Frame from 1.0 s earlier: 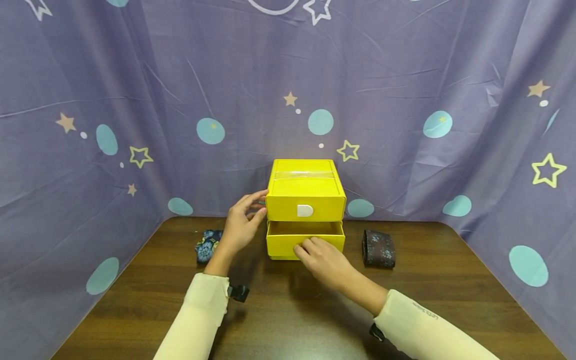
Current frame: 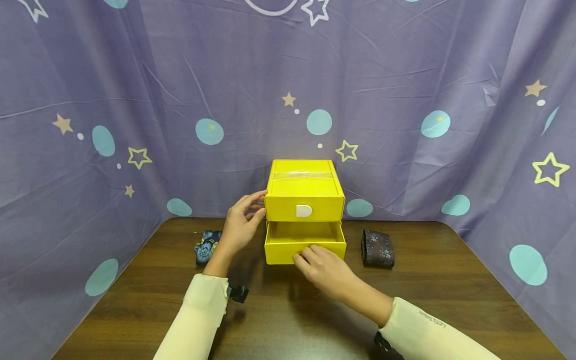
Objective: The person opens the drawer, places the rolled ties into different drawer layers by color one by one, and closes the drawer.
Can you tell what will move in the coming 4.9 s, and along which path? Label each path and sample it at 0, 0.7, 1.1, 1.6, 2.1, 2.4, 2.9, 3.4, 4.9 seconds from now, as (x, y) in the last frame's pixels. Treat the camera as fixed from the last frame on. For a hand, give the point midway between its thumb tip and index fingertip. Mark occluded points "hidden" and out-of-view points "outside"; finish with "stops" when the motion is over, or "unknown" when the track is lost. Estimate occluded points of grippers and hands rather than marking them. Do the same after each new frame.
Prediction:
yellow drawer with ring pull: (305, 241) (306, 245) (306, 247) (306, 249) (306, 251) (305, 252) (305, 254) (306, 257) (306, 261)
right hand: (293, 260) (295, 265) (295, 269) (294, 273) (293, 277) (294, 279) (293, 283) (293, 289) (286, 303)

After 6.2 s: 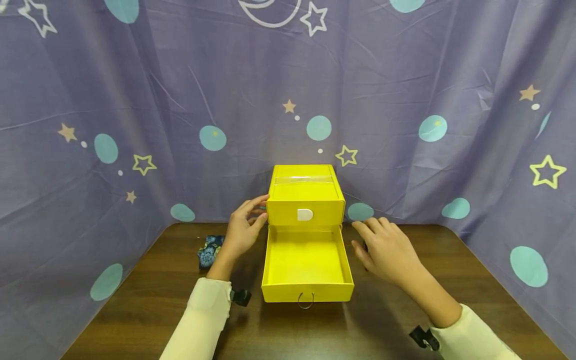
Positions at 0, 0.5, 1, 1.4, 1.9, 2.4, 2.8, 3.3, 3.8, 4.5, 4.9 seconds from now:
rolled brown floral tie: (378, 251) (378, 251) (377, 252) (376, 251) (375, 246) (373, 242) (374, 236) (376, 224) (375, 212) (373, 196) (364, 195)
right hand: (347, 234) (357, 240) (363, 253) (366, 253) (365, 246) (364, 242) (366, 237) (370, 226) (371, 216) (370, 199) (362, 197)

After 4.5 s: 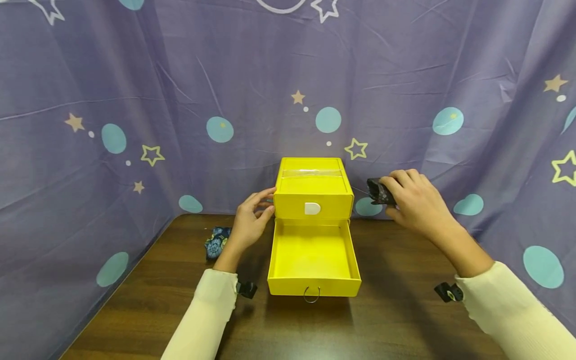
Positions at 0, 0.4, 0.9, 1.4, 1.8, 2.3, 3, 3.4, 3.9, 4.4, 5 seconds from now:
rolled brown floral tie: (383, 191) (375, 191) (357, 203) (335, 218) (323, 228) (318, 237) (312, 239) (311, 242) (311, 246) stops
right hand: (380, 194) (371, 192) (355, 203) (333, 218) (321, 229) (310, 240) (303, 242) (300, 246) (296, 255) (296, 258) (295, 253)

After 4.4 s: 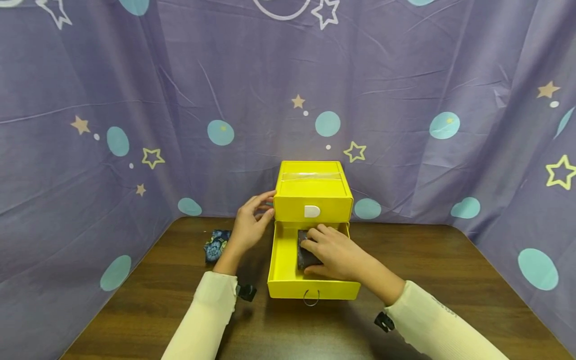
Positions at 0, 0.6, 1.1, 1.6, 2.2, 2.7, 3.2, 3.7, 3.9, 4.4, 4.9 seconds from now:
right hand: (297, 260) (295, 255) (291, 255) (285, 274) (281, 305) (284, 316) (291, 303) (298, 300) (299, 301) (299, 294) (298, 290)

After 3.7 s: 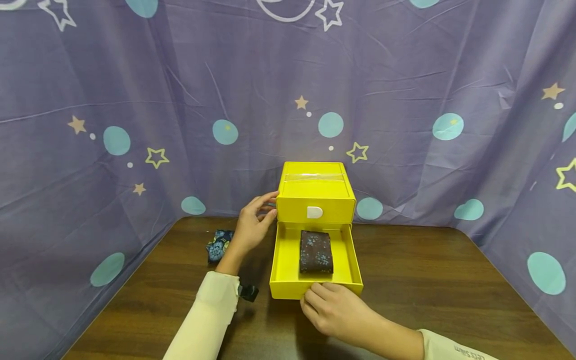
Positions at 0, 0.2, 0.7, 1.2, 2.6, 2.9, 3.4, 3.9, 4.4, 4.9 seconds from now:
yellow drawer with ring pull: (316, 263) (316, 262) (316, 261) (316, 259) (316, 255) (316, 255) (316, 253) (316, 250) (315, 247) (315, 245)
right hand: (300, 300) (301, 301) (301, 295) (300, 290) (302, 283) (302, 281) (303, 277) (302, 269) (301, 265) (302, 261)

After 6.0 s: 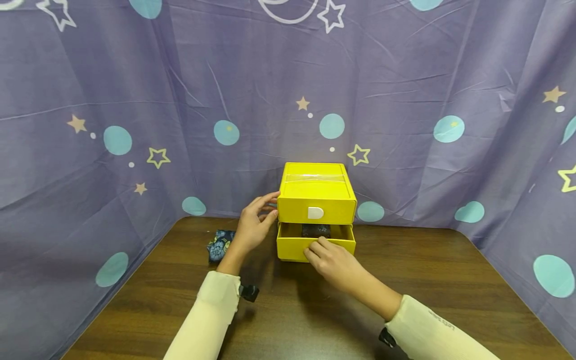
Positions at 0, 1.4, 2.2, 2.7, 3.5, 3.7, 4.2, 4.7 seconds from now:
left hand: (272, 202) (272, 202) (272, 202) (271, 203) (271, 203) (269, 206) (269, 230) (279, 246)
right hand: (302, 252) (304, 239) (304, 237) (298, 239) (331, 197) (344, 190) (345, 194) (344, 199)

